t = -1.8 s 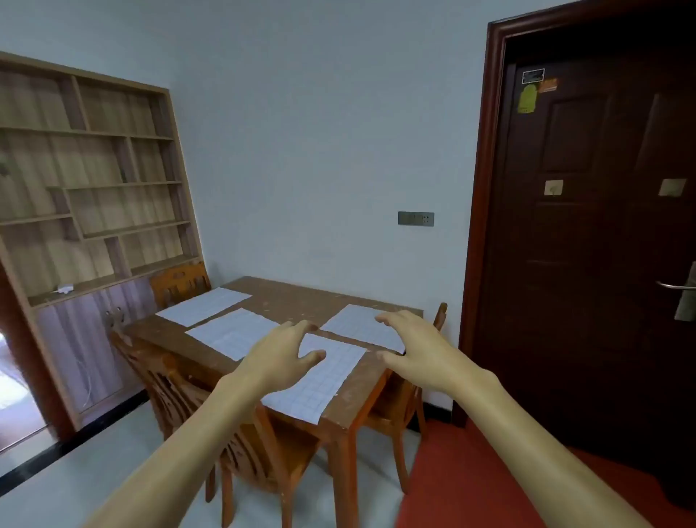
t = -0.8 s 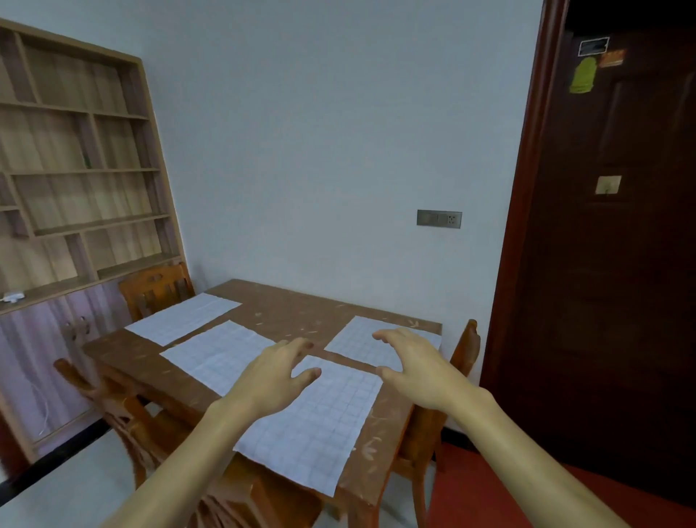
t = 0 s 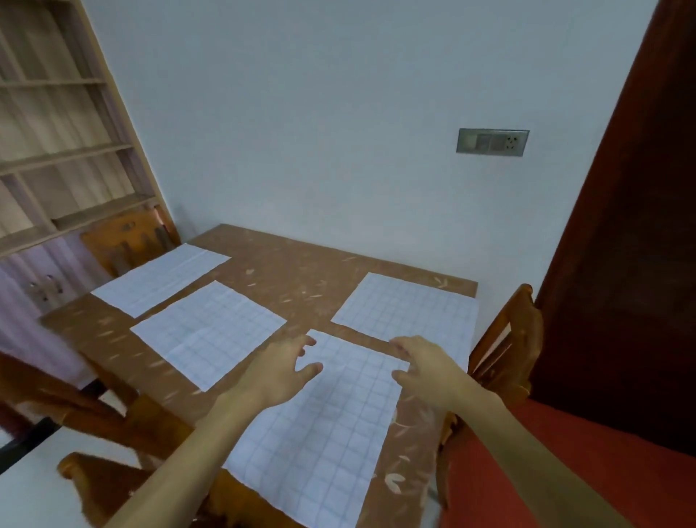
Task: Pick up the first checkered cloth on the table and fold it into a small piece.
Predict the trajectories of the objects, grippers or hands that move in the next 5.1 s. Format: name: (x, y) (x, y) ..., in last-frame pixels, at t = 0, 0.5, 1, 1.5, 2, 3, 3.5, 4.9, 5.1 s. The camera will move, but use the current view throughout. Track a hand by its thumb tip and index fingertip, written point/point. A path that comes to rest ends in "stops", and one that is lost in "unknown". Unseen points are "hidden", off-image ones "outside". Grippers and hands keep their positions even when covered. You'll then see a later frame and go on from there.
white checkered cloth: (321, 425) (321, 425) (321, 425) (331, 414) (338, 396) (401, 211) (423, 207) (460, 189) (461, 188)
left hand: (325, 364)/(318, 335) (351, 365)/(347, 353) (339, 346)/(342, 342) (325, 349)/(331, 335) (324, 337)/(322, 334) (337, 158)/(329, 164) (406, 134)/(400, 150) (450, 145)/(447, 152) (466, 148)/(461, 153)
right hand: (393, 370)/(392, 339) (403, 362)/(402, 352) (403, 363)/(403, 355) (403, 368)/(406, 367) (407, 332)/(409, 334) (475, 155)/(478, 156) (423, 150)/(428, 152) (517, 135)/(555, 89) (473, 121)/(486, 94)

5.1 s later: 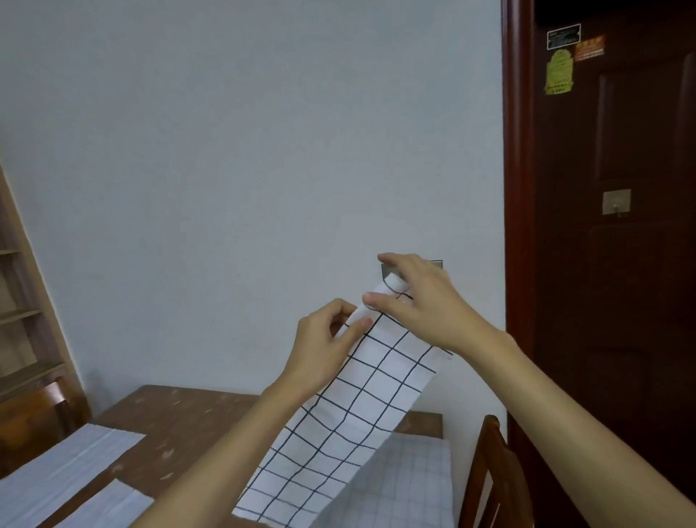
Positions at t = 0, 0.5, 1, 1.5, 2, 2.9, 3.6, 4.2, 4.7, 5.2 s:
white checkered cloth: (348, 408) (362, 404) (379, 407) (386, 418) (385, 409) (404, 391) (382, 418) (392, 383) (385, 388) (386, 411)
left hand: (368, 316)/(365, 321) (344, 367)/(318, 384) (337, 420)/(339, 410) (365, 326)/(364, 320) (354, 325)/(352, 314) (339, 327)/(345, 316) (309, 308)/(331, 311) (337, 322)/(335, 304) (335, 316)/(347, 312) (338, 337)/(341, 314)
right hand: (365, 295)/(375, 261) (366, 273)/(378, 280) (368, 281)/(376, 284) (385, 311)/(396, 284) (429, 300)/(422, 302) (415, 318)/(412, 306) (448, 302)/(422, 299) (413, 323)/(411, 309) (418, 322)/(441, 343) (425, 327)/(418, 320)

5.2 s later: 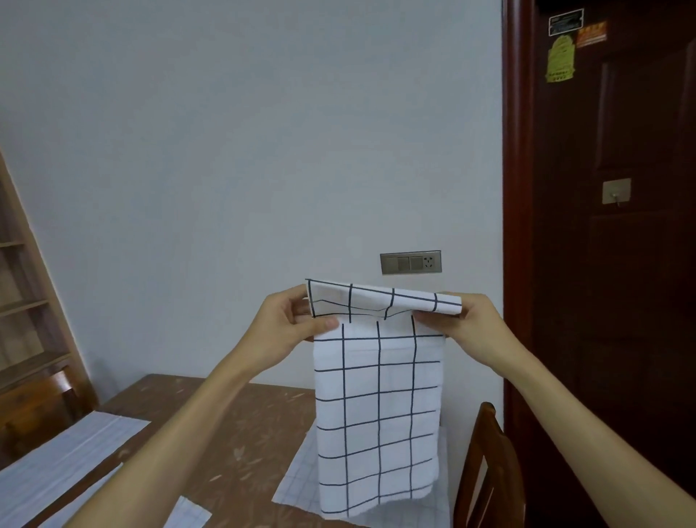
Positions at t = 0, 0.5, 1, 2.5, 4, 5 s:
white checkered cloth: (380, 392) (383, 381) (420, 378) (377, 374) (376, 334) (377, 339)
left hand: (333, 322)/(336, 299) (301, 312)/(332, 314) (389, 344)/(382, 341) (328, 313)/(342, 305) (336, 318)/(336, 301) (318, 312)/(328, 333)
right hand: (418, 312)/(412, 305) (445, 307)/(416, 315) (386, 312)/(385, 269) (432, 310)/(420, 295) (413, 322)/(405, 316) (446, 310)/(424, 317)

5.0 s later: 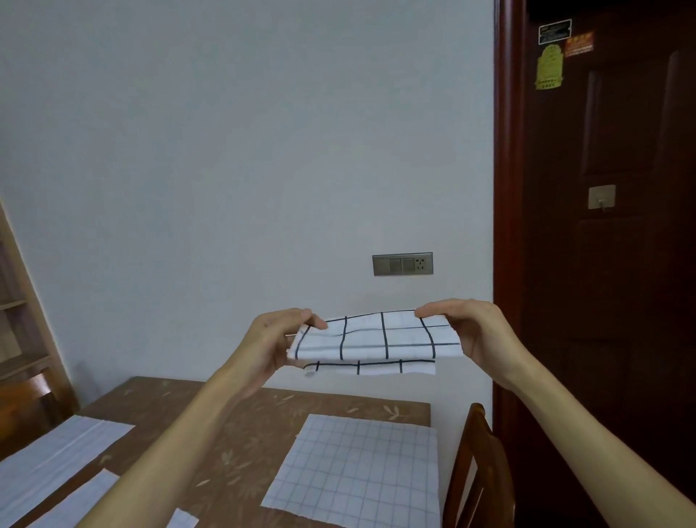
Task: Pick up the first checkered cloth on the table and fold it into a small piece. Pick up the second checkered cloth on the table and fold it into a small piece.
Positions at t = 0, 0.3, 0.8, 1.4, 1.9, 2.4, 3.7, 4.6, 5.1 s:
white checkered cloth: (372, 341) (378, 359) (394, 352) (392, 350) (386, 345) (368, 390) outside outside outside
left hand: (312, 313)/(323, 335) (340, 358)/(343, 325) (372, 349)/(377, 347) (377, 328)/(359, 360) (359, 348)/(364, 345) (347, 372)/(352, 365) outside outside outside
right hand: (440, 311)/(419, 319) (410, 333)/(406, 298) (417, 320)/(407, 307) (402, 339)/(389, 340) (411, 350)/(395, 339) (382, 364)/(380, 352) outside outside outside

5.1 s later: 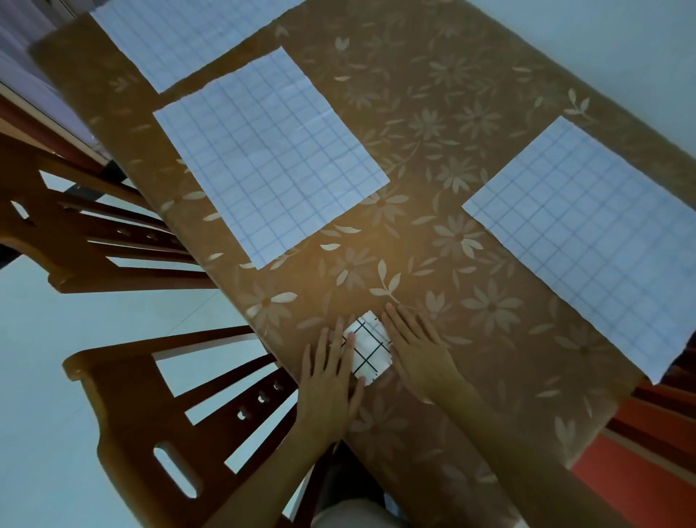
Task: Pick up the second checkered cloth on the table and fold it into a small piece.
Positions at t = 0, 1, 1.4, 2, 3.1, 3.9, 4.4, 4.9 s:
white checkered cloth: (593, 240) (593, 240) (593, 240) (593, 240) (600, 247) (618, 242) outside outside
left hand: (362, 375)/(347, 333) outside outside outside (557, 247)/(529, 246) (582, 234)/(583, 242) outside unknown
right hand: (392, 345)/(389, 314) outside outside outside (634, 171)/(623, 156) (661, 175)/(647, 160) outside outside

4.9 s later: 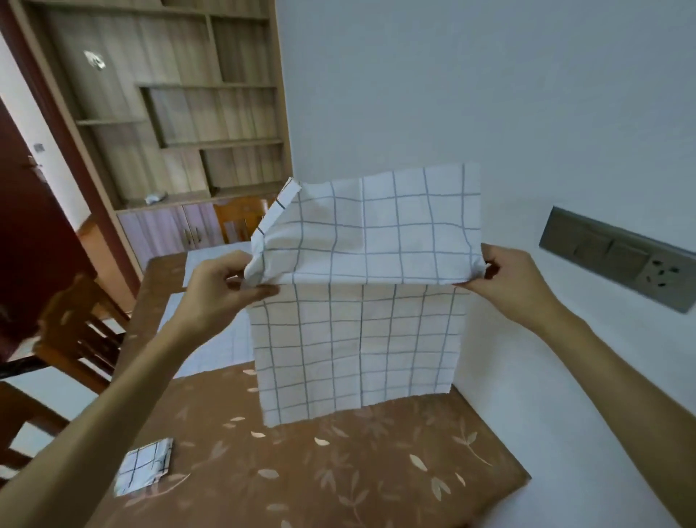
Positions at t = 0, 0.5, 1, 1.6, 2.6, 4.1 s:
white checkered cloth: (364, 288) (365, 290) (358, 285) (384, 309) (363, 304) (356, 317)
left hand: (277, 292)/(272, 274) (225, 230)/(245, 234) (203, 238)/(231, 224) (378, 227)/(379, 212) (316, 210)/(309, 193) (306, 215)/(296, 193)
right hand: (454, 281)/(461, 271) (513, 241)/(473, 244) (484, 192)/(465, 193) (375, 202)/(367, 152) (439, 209)/(435, 205) (438, 244)/(434, 244)

